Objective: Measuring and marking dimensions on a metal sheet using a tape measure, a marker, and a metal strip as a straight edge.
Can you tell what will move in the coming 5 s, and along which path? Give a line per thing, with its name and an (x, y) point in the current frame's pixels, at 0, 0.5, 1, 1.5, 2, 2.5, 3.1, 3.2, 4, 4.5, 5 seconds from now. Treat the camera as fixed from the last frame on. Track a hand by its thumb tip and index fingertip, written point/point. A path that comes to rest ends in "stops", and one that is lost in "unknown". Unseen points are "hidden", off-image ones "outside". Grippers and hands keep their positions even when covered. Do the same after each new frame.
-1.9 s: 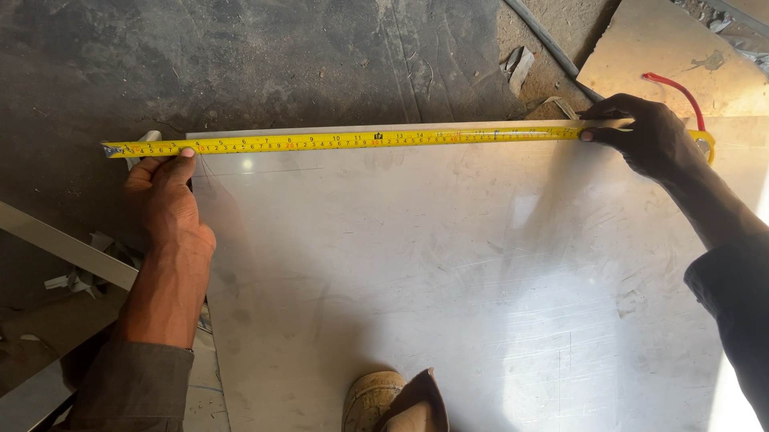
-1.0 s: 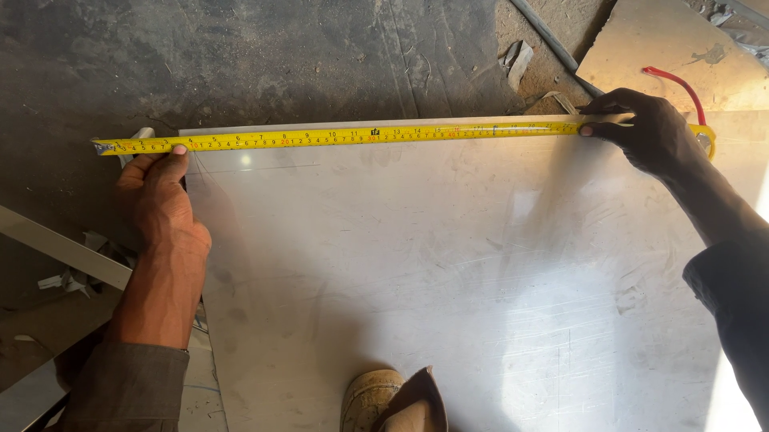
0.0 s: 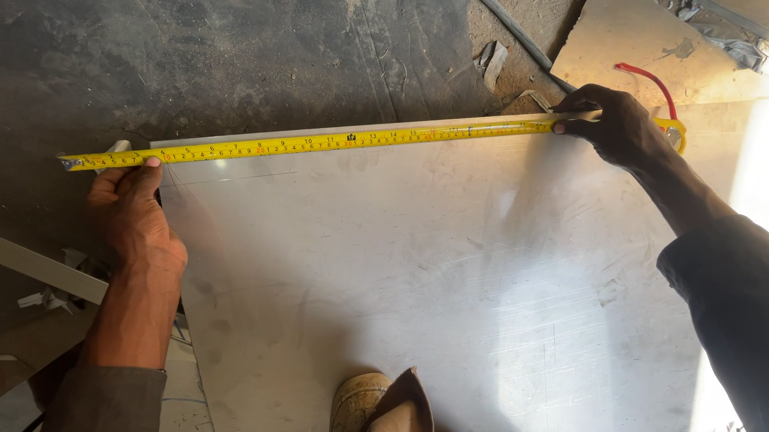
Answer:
yellow tape measure: (375, 138) (375, 137) (374, 139) (375, 135) (412, 132) (418, 132) stops
yellowish pencil-like marker: (580, 115) (580, 114) (580, 116) (576, 113) (572, 114) (619, 102) (598, 133) (596, 133) (596, 129) (594, 126) (601, 127)
left hand: (157, 159)/(129, 141) (157, 159)/(127, 140) (151, 156)/(145, 155) (457, 136)/(481, 131) (510, 129)/(525, 120) (505, 130)/(523, 124) (507, 126)/(523, 120) (507, 126)/(524, 119) (506, 126)/(523, 122) (511, 125)/(527, 121) (513, 128)/(531, 120)
right hand: (557, 124)/(560, 113) (556, 124)/(560, 113) (556, 125)/(561, 112) (553, 126)/(560, 106) (552, 123)/(558, 112) (596, 105)/(605, 81) (599, 137)/(595, 124) (602, 132)/(596, 122) (597, 129)/(592, 127) (596, 127)/(590, 124) (610, 127)/(598, 124)

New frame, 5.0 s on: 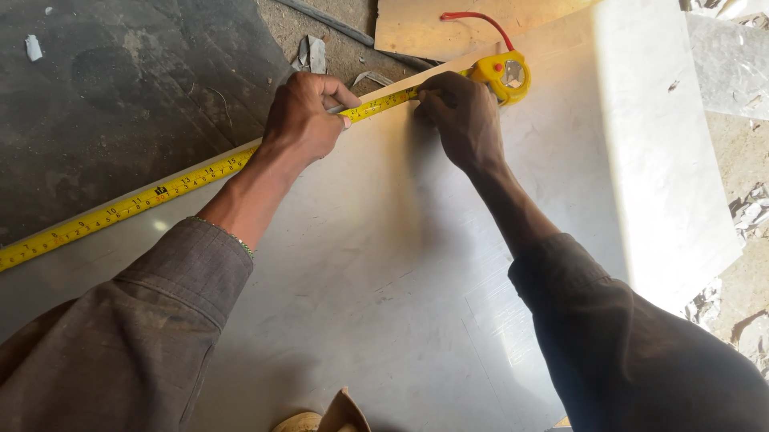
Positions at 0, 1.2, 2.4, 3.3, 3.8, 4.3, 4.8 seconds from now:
yellow tape measure: (246, 158) (360, 113) (365, 114) (386, 105) (381, 108) stops
left hand: (344, 125)/(356, 111) (342, 123)/(354, 116) (350, 124)/(353, 119) (374, 114)/(375, 110) (364, 113)/(369, 111) stops
right hand: (426, 94)/(420, 93) (471, 91)/(479, 57) (504, 82)/(518, 44) (532, 70)/(549, 39) (533, 76)/(544, 43) (532, 74)/(545, 33) (533, 76)/(544, 36)

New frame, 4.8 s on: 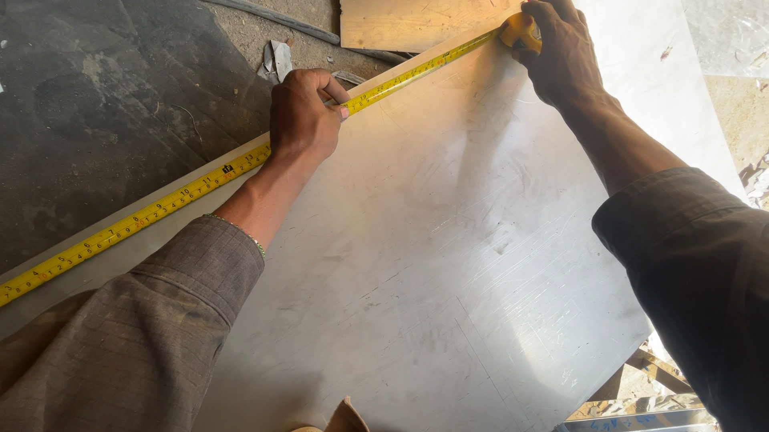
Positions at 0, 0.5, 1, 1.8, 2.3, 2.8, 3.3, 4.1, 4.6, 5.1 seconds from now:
yellow tape measure: (356, 104) (358, 105) (359, 104) (358, 104) (357, 105) (357, 104) (357, 105) (359, 87) (277, 144) (147, 280)
yellowish pencil-like marker: hidden hidden (413, 90) (402, 90) (400, 86) (399, 82) (413, 183) (435, 336) (430, 324) (423, 328)
left hand: (341, 112)/(343, 108) (343, 113)/(345, 112) (342, 115)/(346, 109) (343, 113)/(345, 110) (344, 111)/(344, 109) (339, 111)/(346, 108) (344, 113)/(346, 110) (334, 93)/(341, 97) (239, 143)/(264, 148) (73, 289)/(116, 285)
right hand: (515, 55)/(523, 11) (512, 20)/outside (414, 95)/(406, 87) (415, 94)/(403, 98) (397, 84)/(411, 105) (415, 90)/(400, 91) (405, 79)/(407, 103) (439, 338)/(441, 344) (435, 324)/(448, 342) (430, 331)/(432, 338)

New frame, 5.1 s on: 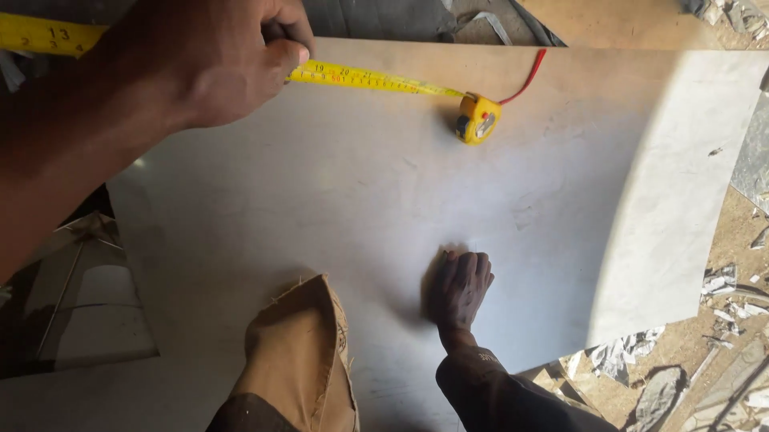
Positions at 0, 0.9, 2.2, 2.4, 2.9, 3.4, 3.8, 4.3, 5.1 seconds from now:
yellow tape measure: (336, 76) (349, 182) (356, 290) (319, 314) (369, 295) (361, 313) (346, 325) (294, 346) (279, 360)
yellowish pencil-like marker: (447, 251) (463, 249) (565, 268) (525, 259) hidden hidden hidden (159, 348) (173, 375)
left hand: (292, 46)/(306, 66) (295, 190)/(302, 189) (171, 320)/(197, 326) (110, 344)/(123, 335) (141, 326)/(142, 325) (145, 328)/(151, 327) (142, 332)/(152, 334) (137, 332)/(155, 332) (128, 337)/(145, 338)
right hand: (451, 255)/(452, 261) (473, 255)/(463, 264) (554, 294)/(554, 283) (511, 297)/(514, 283) unknown

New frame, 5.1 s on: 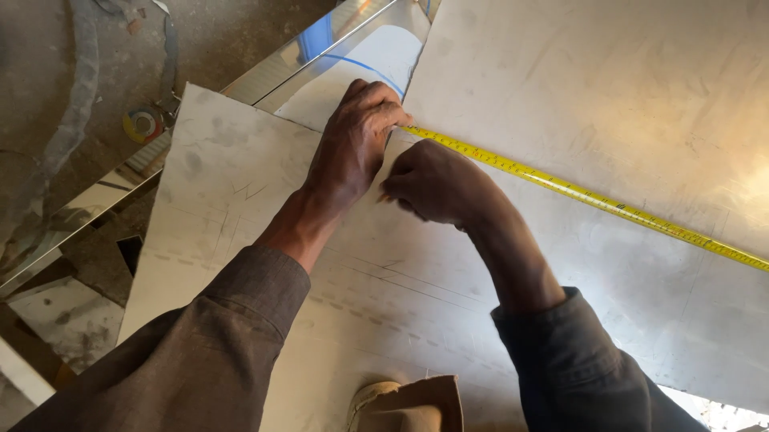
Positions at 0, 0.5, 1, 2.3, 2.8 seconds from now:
yellow tape measure: (577, 193) (577, 195) (593, 200) (547, 174) (554, 178)
yellowish pencil-like marker: (384, 198) (414, 135) hidden (594, 179) (604, 179)
left hand: (383, 120)/(408, 125) (372, 123)/(405, 129) (395, 121)/(408, 132) stops
right hand: (401, 200)/(406, 207) (419, 134)/(422, 159) (441, 207)/(441, 192) (571, 185)/(572, 181) (585, 191)/(584, 182)

